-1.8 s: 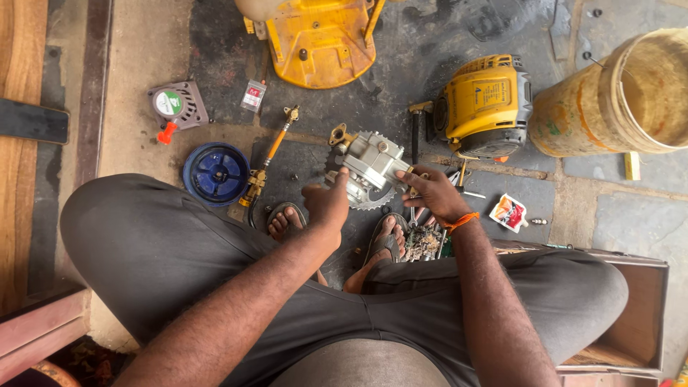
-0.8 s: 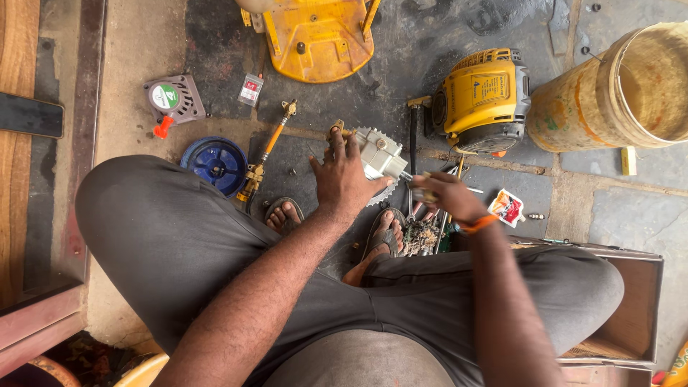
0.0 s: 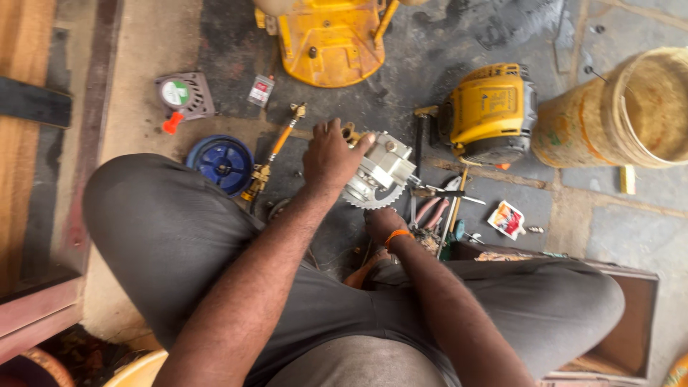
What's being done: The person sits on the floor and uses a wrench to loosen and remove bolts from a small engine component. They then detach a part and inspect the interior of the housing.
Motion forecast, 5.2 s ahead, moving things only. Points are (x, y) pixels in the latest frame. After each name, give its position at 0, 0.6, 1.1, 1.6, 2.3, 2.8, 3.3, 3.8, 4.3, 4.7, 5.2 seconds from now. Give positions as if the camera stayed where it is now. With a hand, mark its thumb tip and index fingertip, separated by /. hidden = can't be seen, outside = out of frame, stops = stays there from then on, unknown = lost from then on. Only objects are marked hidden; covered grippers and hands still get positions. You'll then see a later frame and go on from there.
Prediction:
silver metal pump housing: (378, 168) (373, 164) (375, 163) (381, 167) (406, 161) (403, 162) (401, 161) (405, 162) (388, 161) (379, 164) (360, 157)
brass pump fitting with oval flange: (349, 134) (348, 134) (352, 131) (353, 131) (355, 140) (365, 138) (355, 136) (340, 114) (339, 114) (337, 102) (27, 53)
left hand: (371, 138)/(336, 122) (359, 143)/(328, 128) (361, 132)/(345, 118) (358, 132)/(349, 122) (371, 137)/(363, 138) (380, 147)/(370, 137) (371, 144)/(361, 139) (354, 119)/(338, 108) (354, 119)/(339, 110) (354, 100)/(339, 93) (40, 37)/(9, 21)
right hand: (367, 228)/(372, 223) (366, 225)/(368, 222) (399, 209)/(402, 211) (363, 180)/(359, 184) (410, 172)/(390, 170) (418, 170)/(393, 169) (414, 168)/(390, 169) (412, 168)/(391, 170) (390, 174)/(386, 178) (397, 177)/(400, 176) (413, 177)/(417, 167)

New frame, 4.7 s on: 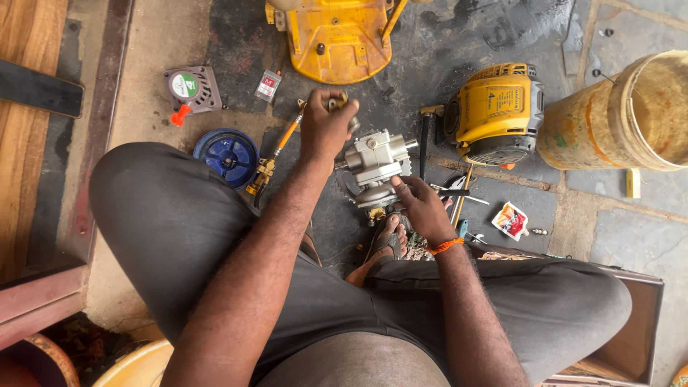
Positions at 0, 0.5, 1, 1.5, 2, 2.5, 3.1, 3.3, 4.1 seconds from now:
silver metal pump housing: (376, 168) (358, 161) (358, 161) (358, 161) (358, 161) (358, 161) (376, 160) (387, 159) (357, 135)
brass pump fitting with oval flange: (339, 106) (50, 58) (185, 241) (201, 252) hidden hidden hidden hidden hidden
left hand: (356, 104)/(342, 97) (63, 44)/(34, 29) (195, 235)/(169, 241) (216, 255)/(186, 259) (199, 255)/(164, 268) (168, 225)/(142, 234) (289, 69)/(285, 32) (369, 159)/(355, 112) (352, 171)/(357, 135)
right hand: (395, 180)/(399, 179) (412, 181)/(417, 171) (422, 178)/(422, 174) (406, 191)/(409, 184) (399, 187)/(403, 182) (374, 204)/(382, 177) (378, 194)/(375, 168) (377, 189)/(374, 166) (375, 173)/(384, 161)

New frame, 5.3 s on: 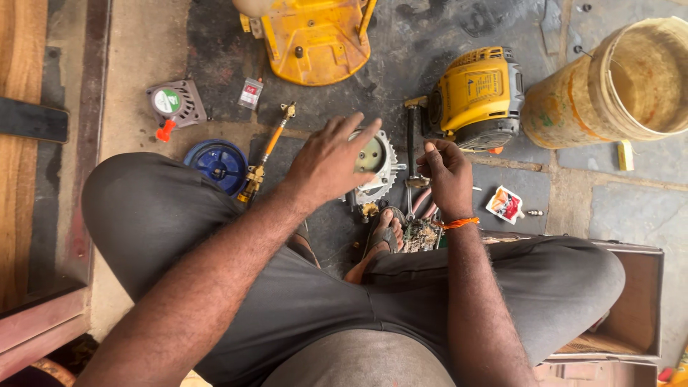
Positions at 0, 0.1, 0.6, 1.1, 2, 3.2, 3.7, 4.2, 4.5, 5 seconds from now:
silver metal pump housing: (369, 161) (371, 162) (374, 161) (369, 159) (359, 158) (358, 151) (352, 151) stops
left hand: (373, 182)/(371, 120) (371, 188)/(374, 126) (370, 190)/(370, 124) (373, 179)/(348, 126) (371, 182)/(347, 124) (345, 142)/(334, 142) stops
right hand: (429, 146)/(426, 144) (431, 150)/(427, 148) (419, 153)/(417, 152) (413, 154)/(413, 151) (401, 151)/(403, 146) (419, 136)/(419, 134) (374, 157)/(379, 144) (375, 160)/(377, 145) (380, 147)/(380, 145) (380, 144)/(380, 147)

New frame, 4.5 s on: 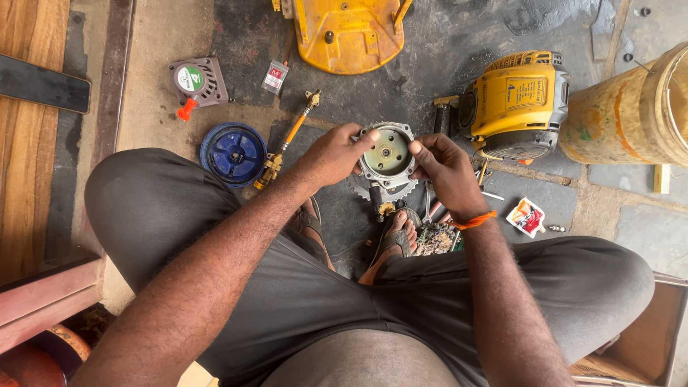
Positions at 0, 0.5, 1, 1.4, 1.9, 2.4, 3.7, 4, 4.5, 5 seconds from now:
left hand: (373, 136)/(365, 144) (373, 141)/(365, 142) (371, 143)/(367, 142) (368, 140)/(365, 138) (370, 142)/(363, 140) (372, 141)/(363, 141) (376, 141)/(363, 148) (370, 151)/(365, 143) (375, 146)/(363, 142) (373, 153)/(366, 143)
right hand: (413, 150)/(412, 147) (413, 146)/(412, 149) (413, 147)/(412, 148) (412, 155)/(412, 150) (412, 156)/(414, 150) (413, 160)/(414, 152) (413, 161)/(411, 158) (413, 158)/(413, 157) (411, 164)/(413, 156) (419, 155)/(411, 159)

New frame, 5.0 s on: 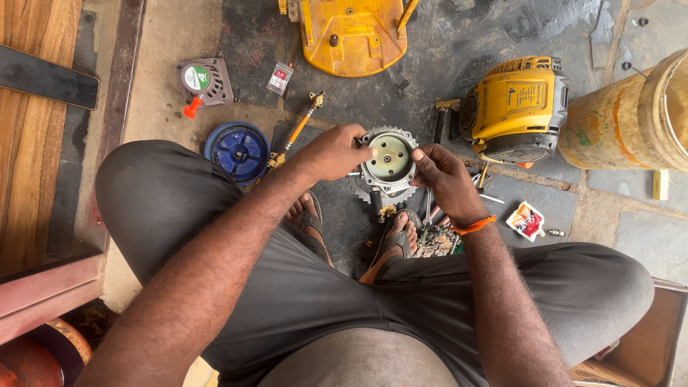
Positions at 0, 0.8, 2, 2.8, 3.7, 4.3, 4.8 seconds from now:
silver metal pump housing: (388, 159) (388, 161) (389, 160) (388, 159) (392, 160) (377, 166) (332, 158)
left hand: (372, 152)/(365, 143) (376, 142)/(364, 142) (385, 137)/(363, 142) (384, 140)/(362, 141) (384, 132)/(369, 144) (363, 142)/(357, 143) (314, 144)/(317, 138)
right hand: (417, 155)/(410, 159) (410, 172)/(411, 158) (399, 182)/(410, 154) (382, 187)/(413, 153) (421, 163)/(422, 149) (566, 231)/(568, 203) (441, 265)/(441, 264)

